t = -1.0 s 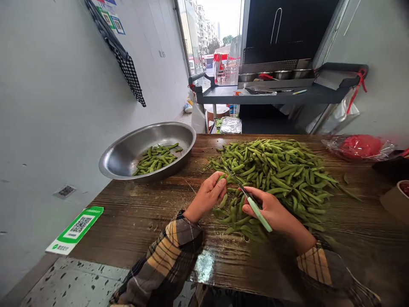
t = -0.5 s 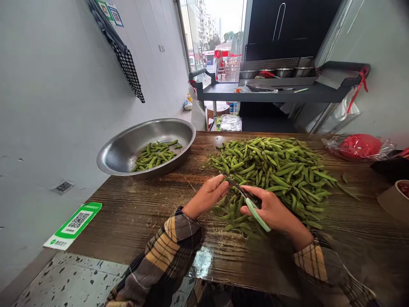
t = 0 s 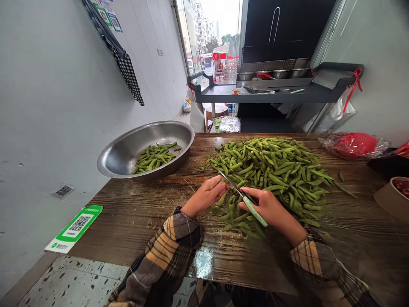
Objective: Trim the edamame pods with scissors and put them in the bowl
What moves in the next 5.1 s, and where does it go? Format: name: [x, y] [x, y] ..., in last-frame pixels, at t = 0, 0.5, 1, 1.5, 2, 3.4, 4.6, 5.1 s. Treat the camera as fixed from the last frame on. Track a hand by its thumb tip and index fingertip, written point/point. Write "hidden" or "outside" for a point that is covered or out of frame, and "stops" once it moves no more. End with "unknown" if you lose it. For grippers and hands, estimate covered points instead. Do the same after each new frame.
scissors with mint green handles: [243, 196] [247, 189] [244, 192] [243, 196] [245, 190] [249, 186] [247, 189] [247, 189]
green edamame pod: [224, 182] [214, 174] [220, 174] [224, 179] [219, 174] hidden hidden hidden
left hand: [229, 183]/[226, 192] [219, 175]/[221, 175] [218, 174]/[215, 176] [228, 181]/[227, 185] [222, 176]/[221, 178] [231, 182]/[229, 185] [222, 185]/[221, 187] [222, 180]/[218, 181]
right hand: [239, 204]/[235, 192] [241, 195]/[239, 185] [239, 204]/[236, 187] [238, 204]/[237, 188] [238, 197]/[237, 186] [242, 197]/[242, 180] [242, 195]/[241, 183] [241, 196]/[239, 185]

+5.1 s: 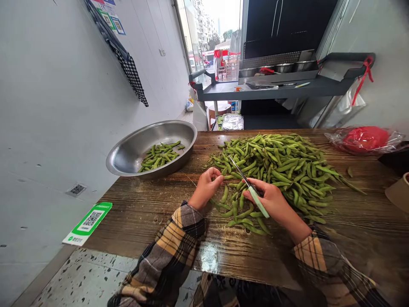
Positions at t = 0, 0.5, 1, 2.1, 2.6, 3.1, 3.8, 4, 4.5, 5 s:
scissors with mint green handles: [249, 186] [247, 191] [244, 194] [243, 193] [245, 193] [249, 186] [247, 187] [247, 187] [245, 192] [245, 193]
green edamame pod: [226, 177] [223, 170] [226, 178] [225, 179] [226, 176] hidden hidden hidden hidden hidden
left hand: [224, 177]/[221, 178] [224, 173]/[221, 173] [231, 178]/[227, 183] [228, 176]/[224, 178] [227, 177]/[223, 177] [229, 189]/[222, 191] [228, 177]/[227, 178] [227, 175]/[231, 175] [232, 181]/[229, 182] [233, 183]/[226, 187]
right hand: [244, 192]/[242, 181] [241, 202]/[238, 185] [239, 201]/[238, 186] [239, 201]/[238, 184] [240, 199]/[238, 185] [244, 192]/[244, 179] [243, 193]/[242, 180] [243, 194]/[241, 180] [241, 202]/[239, 184] [240, 201]/[238, 187]

